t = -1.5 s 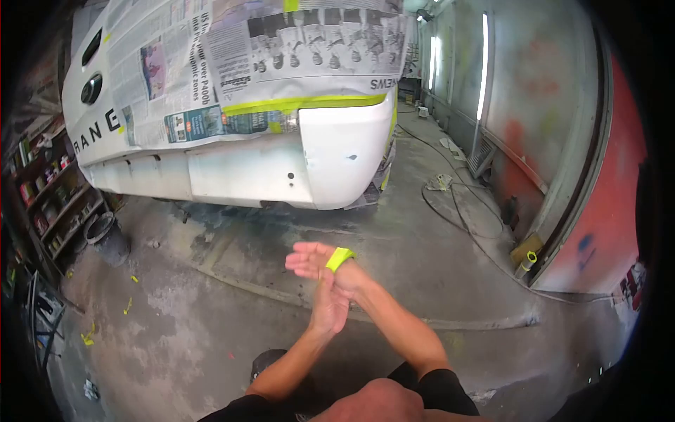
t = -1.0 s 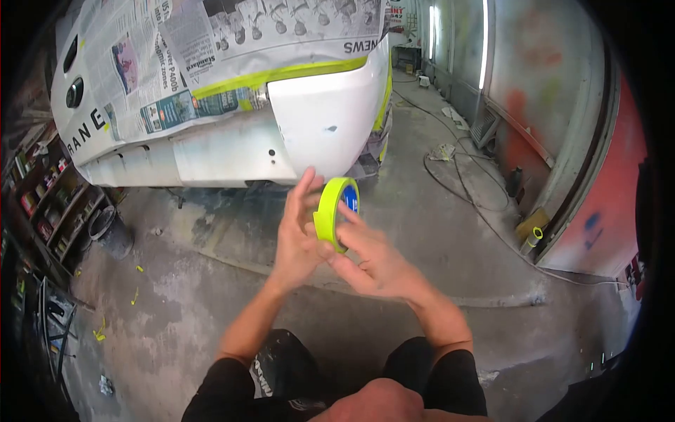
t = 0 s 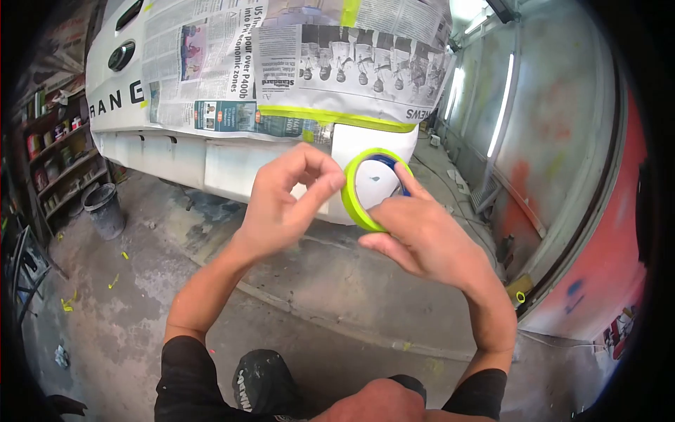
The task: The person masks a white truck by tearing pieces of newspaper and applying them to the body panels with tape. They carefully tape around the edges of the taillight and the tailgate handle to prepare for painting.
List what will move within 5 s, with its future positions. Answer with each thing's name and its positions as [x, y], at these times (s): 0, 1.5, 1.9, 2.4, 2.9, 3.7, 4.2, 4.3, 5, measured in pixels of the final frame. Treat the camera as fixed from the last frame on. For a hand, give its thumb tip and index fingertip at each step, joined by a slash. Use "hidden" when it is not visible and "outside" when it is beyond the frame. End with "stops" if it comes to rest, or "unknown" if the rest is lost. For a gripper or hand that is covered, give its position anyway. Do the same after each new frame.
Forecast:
yellow-green masking tape roll: [378, 190] [471, 69] [471, 69] [463, 81] [456, 91] [416, 249] [415, 251] stops
left hand: [338, 187]/[336, 177] [268, 24]/[246, 19] [440, 95]/[450, 55] [445, 106]/[462, 67] [445, 111]/[458, 65] [435, 110]/[461, 72] [397, 195]/[424, 153] [401, 194]/[425, 149] [305, 184]/[297, 144]
right hand: [371, 240]/[376, 223] [463, 59]/[474, 77] [466, 63]/[475, 71] [467, 67]/[463, 66] [471, 72]/[463, 70] [422, 239]/[416, 233] stops

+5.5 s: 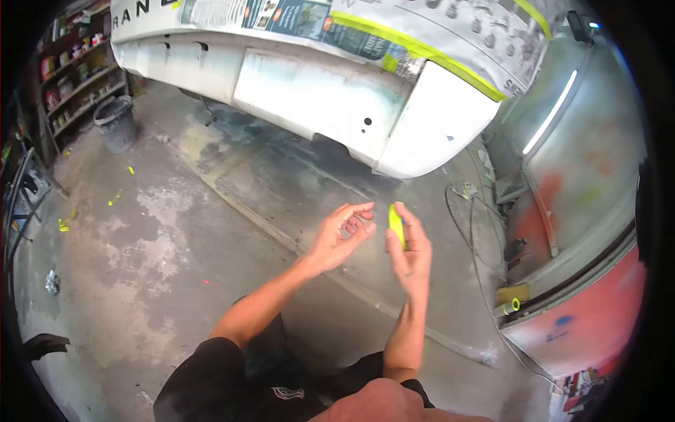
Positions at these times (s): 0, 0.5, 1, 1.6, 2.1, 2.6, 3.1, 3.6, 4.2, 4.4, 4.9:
yellow-green masking tape roll: [397, 226] [348, 247] [349, 247] [369, 280] [366, 279] [367, 282] [360, 301] [398, 359] hidden hidden hidden
left hand: [369, 228]/[367, 205] [339, 246]/[341, 237] [337, 237]/[338, 227] [403, 136]/[398, 93] [367, 171]/[372, 181] [354, 188]/[351, 193] [337, 242]/[332, 239] [278, 360]/[259, 347] outside outside unknown
right hand: [391, 232]/[404, 202] [339, 261]/[354, 218] [342, 262]/[366, 226] [363, 286]/[390, 258] [362, 287]/[386, 255] [365, 289]/[381, 257] [345, 309]/[344, 309] [384, 325]/[365, 329] unknown

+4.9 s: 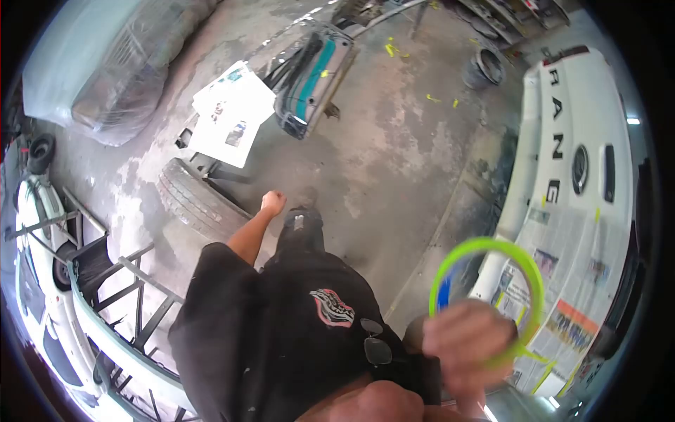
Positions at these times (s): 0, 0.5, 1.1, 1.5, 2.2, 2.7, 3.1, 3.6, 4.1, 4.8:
yellow-green masking tape roll: [486, 301] [396, 264] [397, 250] [439, 217] [475, 215] [507, 213] [449, 190] [457, 209] [489, 231] [511, 314]
folded newspaper sheet: [231, 119] [231, 112] [222, 100] [328, 103] [453, 170] [448, 159] [444, 199] [461, 172] [469, 209] [466, 219]
left hand: [284, 197]/[281, 196] [243, 152]/[231, 141] [176, 82]/[173, 83] [342, 104]/[343, 102] [417, 74]/[410, 77] [396, 69]/[394, 73] [422, 140]/[416, 147] [429, 162]/[428, 167] [462, 162]/[469, 123] [476, 159]/[473, 158]
right hand: [460, 394]/[457, 375] [383, 260]/[383, 267] [383, 239]/[382, 246] [413, 213]/[422, 205] [462, 227]/[458, 216] [485, 199]/[482, 194] [424, 176]/[434, 168] [426, 189]/[447, 185] [469, 232]/[472, 225] [512, 281]/[513, 280]

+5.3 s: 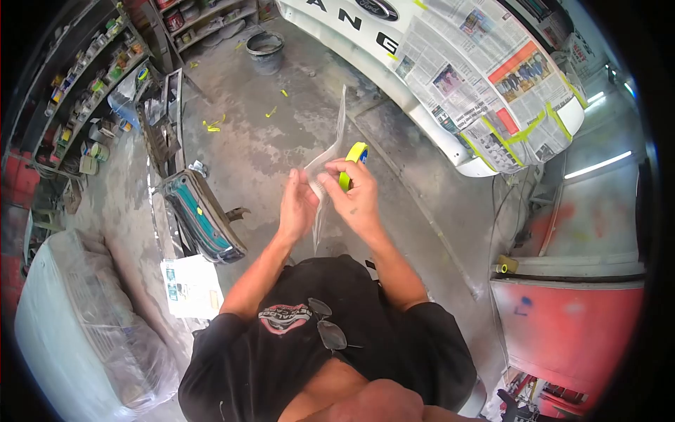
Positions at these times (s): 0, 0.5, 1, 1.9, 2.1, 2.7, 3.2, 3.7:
yellow-green masking tape roll: [354, 165] [348, 164] [370, 170] [386, 216] [396, 234] [459, 242] [533, 249] [633, 247]
folded newspaper sheet: [325, 171] [315, 167] [315, 177] [378, 184] [385, 206] [441, 243] [460, 231] [528, 285]
left hand: [296, 170]/[324, 163] [312, 182]/[320, 163] [290, 174]/[301, 170] [323, 203]/[361, 207] [339, 223]/[367, 218] [436, 251]/[436, 239] [321, 164]/[327, 159] [490, 200]/[493, 190]
right hand: [325, 177]/[329, 169] [321, 178]/[323, 173] [344, 202]/[343, 195] [355, 215]/[361, 215] [371, 229]/[373, 229] [443, 247]/[441, 250] [541, 233]/[538, 238] [630, 240]/[623, 240]

